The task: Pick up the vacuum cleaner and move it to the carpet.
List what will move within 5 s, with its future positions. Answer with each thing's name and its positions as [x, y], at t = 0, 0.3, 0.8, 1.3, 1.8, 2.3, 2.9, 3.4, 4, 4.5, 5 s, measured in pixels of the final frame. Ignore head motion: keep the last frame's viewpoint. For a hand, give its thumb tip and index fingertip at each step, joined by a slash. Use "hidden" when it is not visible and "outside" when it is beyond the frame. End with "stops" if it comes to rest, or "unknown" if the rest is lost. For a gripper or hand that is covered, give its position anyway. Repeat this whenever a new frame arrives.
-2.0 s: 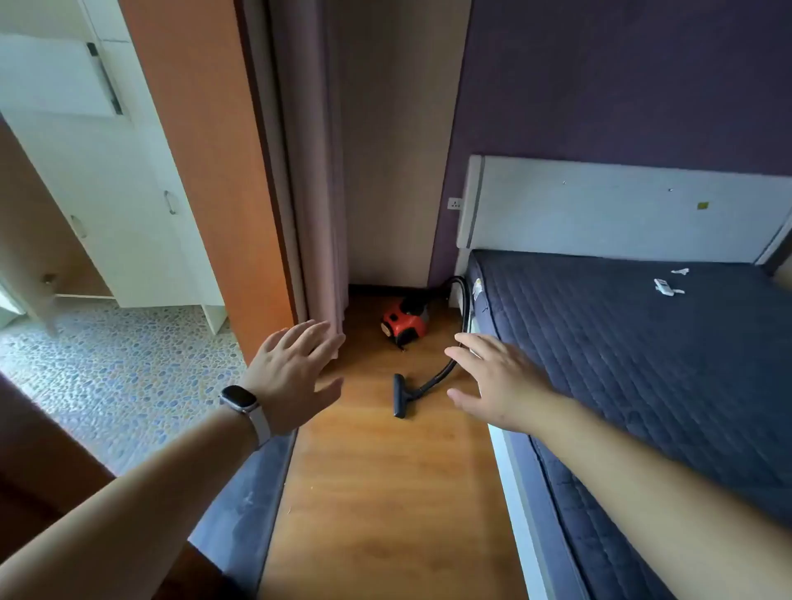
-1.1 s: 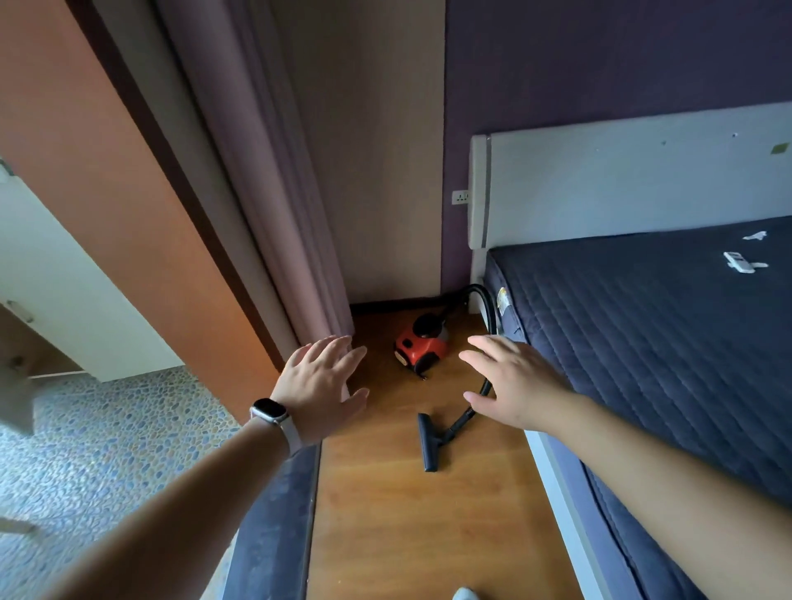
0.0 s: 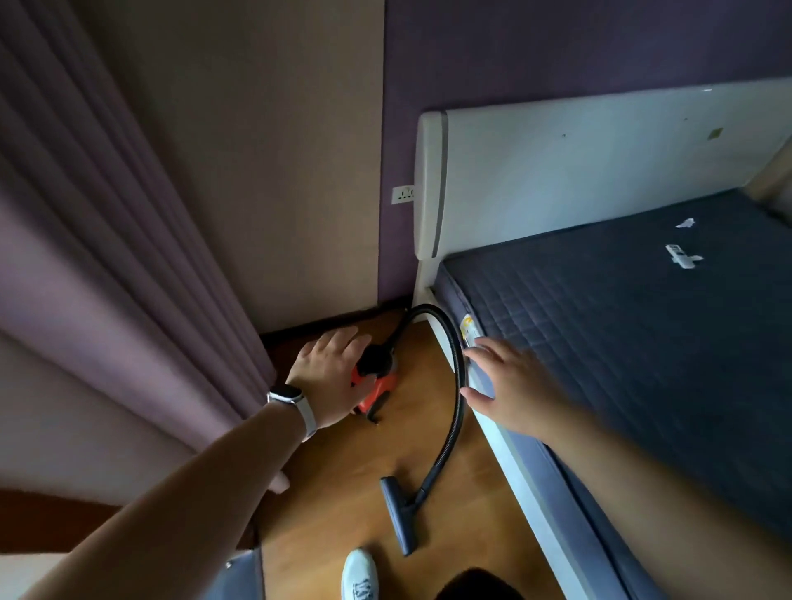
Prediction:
red and black vacuum cleaner: [375, 377] [375, 377] [375, 377] [375, 377] [370, 378] [367, 394] [370, 403] [357, 369] [364, 385] [470, 456] outside
black power cord with plug: hidden hidden hidden [384, 406] [384, 406] [389, 416] [369, 419] [354, 392] [300, 442] [389, 566] outside
left hand: [376, 371]/[369, 328] [386, 346]/[378, 316] [412, 348]/[402, 333] [397, 375]/[390, 361] [385, 365]/[373, 348] [374, 369]/[368, 369] [374, 366]/[369, 361] [362, 322]/[352, 318] [375, 333]/[372, 331] [517, 434]/[513, 429] outside
right hand: [463, 389]/[467, 353] [462, 354]/[467, 328] [466, 358]/[474, 343] [450, 392]/[464, 377] [444, 393]/[451, 388] [433, 382]/[438, 378] [431, 360]/[434, 358] [436, 311]/[439, 310] [481, 343]/[489, 348] [698, 532]/[705, 542] unknown

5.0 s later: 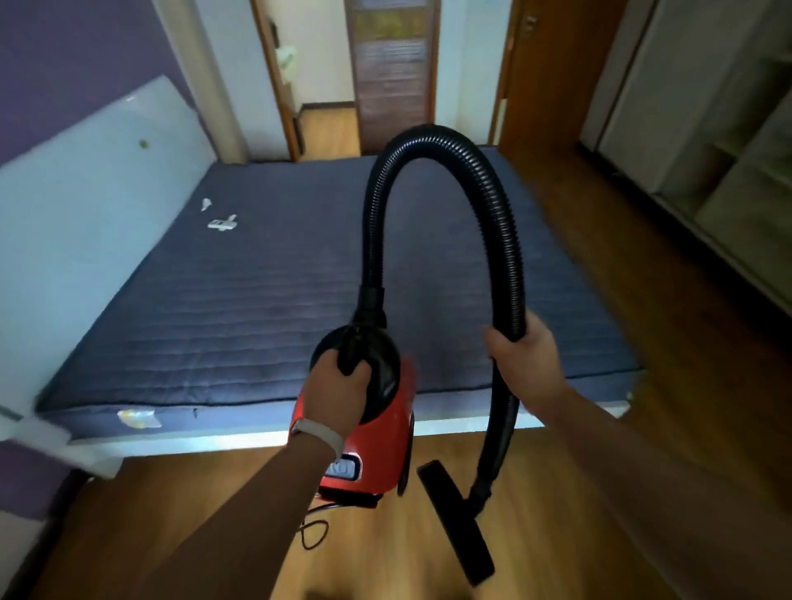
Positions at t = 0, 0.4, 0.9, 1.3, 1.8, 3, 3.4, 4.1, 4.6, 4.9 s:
red and black vacuum cleaner: [361, 414] [590, 369] [685, 292] [775, 270] outside outside outside outside [743, 47] [709, 49]
black power cord with plug: [316, 526] [496, 491] [573, 369] [632, 332] [784, 339] outside outside [777, 139] [707, 100] [686, 94]
left hand: [362, 363]/[356, 373] [544, 331]/[539, 341] [684, 289]/[680, 293] [775, 271]/[764, 275] outside outside outside [772, 106]/[771, 102] [703, 72]/[701, 72] [667, 75]/[665, 74]
right hand: [486, 333]/[496, 336] [691, 340]/[709, 339] outside outside outside outside outside outside [750, 56]/[754, 56] [709, 52]/[710, 50]

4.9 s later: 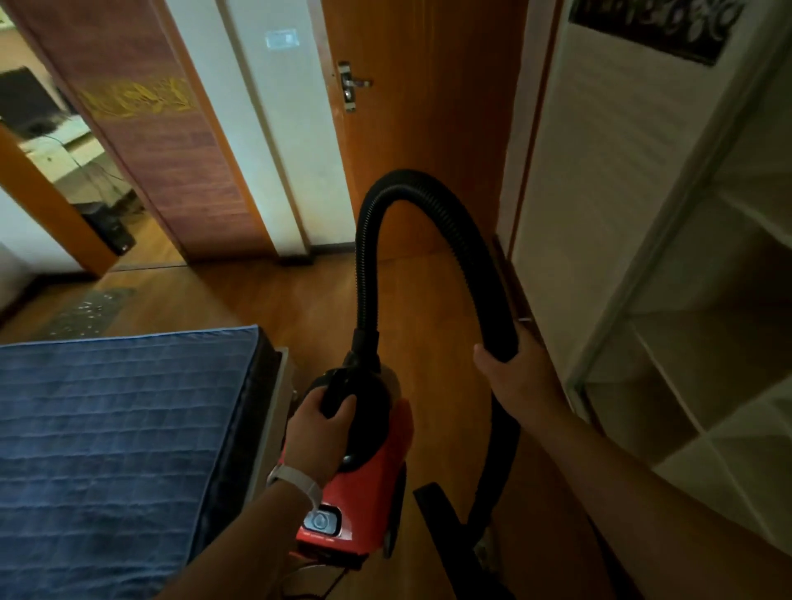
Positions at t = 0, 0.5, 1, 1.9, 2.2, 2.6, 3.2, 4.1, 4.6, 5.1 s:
red and black vacuum cleaner: [353, 460] [346, 292] [289, 224] [250, 159] [238, 152] [204, 154] [146, 152] [73, 172] [15, 200] [27, 247]
black power cord with plug: [319, 581] [328, 425] [293, 336] [265, 241] [255, 230] [219, 227] [172, 216] [134, 230] [131, 270] [129, 304]
left hand: [352, 396]/[347, 390] [332, 264]/[327, 263] [288, 205]/[287, 205] [237, 153]/[235, 153] [222, 149]/[219, 149] [193, 152]/[190, 149] [132, 149]/[129, 149] [56, 176]/[53, 178] [7, 203]/[3, 210] [22, 252]/[19, 254]
right hand: [474, 342]/[479, 332] [414, 220]/[418, 219] [335, 172]/[339, 170] [267, 120]/[270, 116] [251, 117]/[253, 112] [223, 125]/[223, 119] [158, 122]/[160, 118] [75, 143]/[73, 140] [18, 163]/[16, 160] [29, 223]/[31, 222]

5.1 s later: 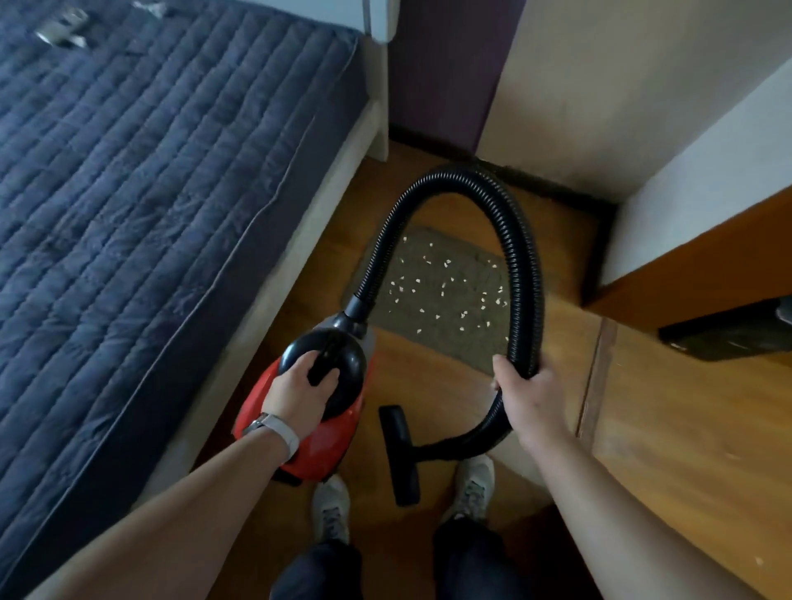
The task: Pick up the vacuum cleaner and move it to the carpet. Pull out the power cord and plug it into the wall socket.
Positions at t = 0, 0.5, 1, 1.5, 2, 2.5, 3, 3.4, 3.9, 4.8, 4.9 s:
red and black vacuum cleaner: [312, 402] [344, 378] [355, 373] [357, 367] [353, 369] [346, 374] [342, 378] [349, 379] [357, 368] stops
black power cord with plug: [278, 510] [311, 437] [314, 435] [317, 434] [319, 433] [319, 433] [327, 416] [325, 413] [320, 431] [333, 425] [334, 424]
left hand: [335, 367]/[332, 360] [347, 349]/[349, 354] [358, 347]/[360, 348] [360, 338]/[361, 339] [360, 346]/[355, 333] [326, 392]/[319, 396] [325, 405]/[320, 399] [321, 401]/[321, 397] [330, 403]/[331, 413] [337, 392]/[336, 412] [340, 403]/[335, 416]
right hand: [495, 357]/[502, 358] [445, 320]/[449, 322] [429, 316]/[434, 318] [426, 317]/[433, 318] [401, 321]/[410, 305] [350, 378]/[338, 361] [346, 376]/[345, 362] [358, 376]/[363, 364] [358, 365]/[368, 353] stops

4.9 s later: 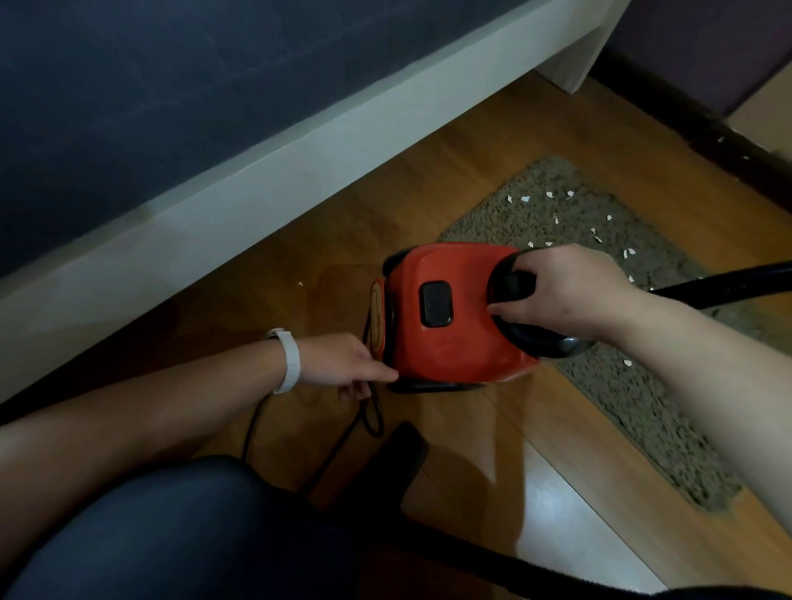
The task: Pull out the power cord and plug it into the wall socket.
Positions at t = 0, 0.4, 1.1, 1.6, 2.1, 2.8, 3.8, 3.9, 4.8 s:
red and black vacuum cleaner: [473, 312] [477, 311] [478, 321] [494, 303] [496, 300] [490, 315] [495, 300] [496, 298] [487, 319]
black power cord with plug: [363, 414] [351, 403] [346, 355] [337, 409] [332, 416] [317, 395] [310, 433] [302, 431] [309, 405]
left hand: [400, 374]/[378, 395] [361, 339]/[358, 302] [356, 273]/[370, 282] [393, 371]/[382, 365] [396, 364]/[402, 347] [401, 273]/[388, 311] [391, 366]/[390, 385] [374, 358]/[373, 373] [355, 336]/[342, 352]
right hand: [483, 303]/[509, 289] [495, 300]/[514, 286] [494, 313]/[512, 292] [513, 292]/[532, 279] [516, 291]/[535, 277] [503, 306]/[526, 291] [508, 291]/[532, 279] [512, 288]/[534, 276] [494, 313]/[527, 304]

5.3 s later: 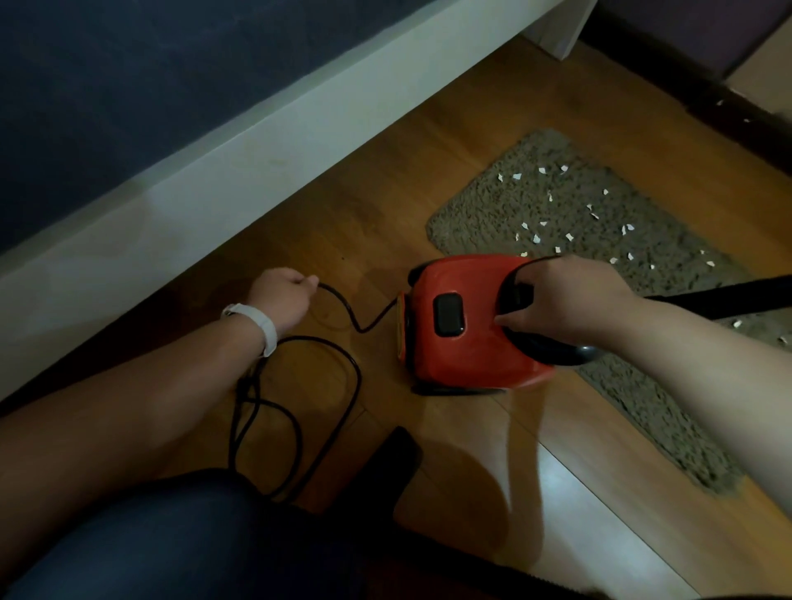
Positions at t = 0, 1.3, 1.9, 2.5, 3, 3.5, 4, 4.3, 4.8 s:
red and black vacuum cleaner: [489, 322] [497, 302] [485, 304] [485, 304] [485, 304] [485, 304] [485, 304] [485, 304] hidden
black power cord with plug: [303, 384] [287, 388] [284, 348] hidden hidden hidden hidden hidden outside
left hand: [315, 275]/[316, 292] [249, 383]/[242, 392] [272, 288]/[268, 309] unknown
right hand: [489, 312]/[518, 299] [391, 294]/[402, 261] [375, 308]/[386, 300] unknown

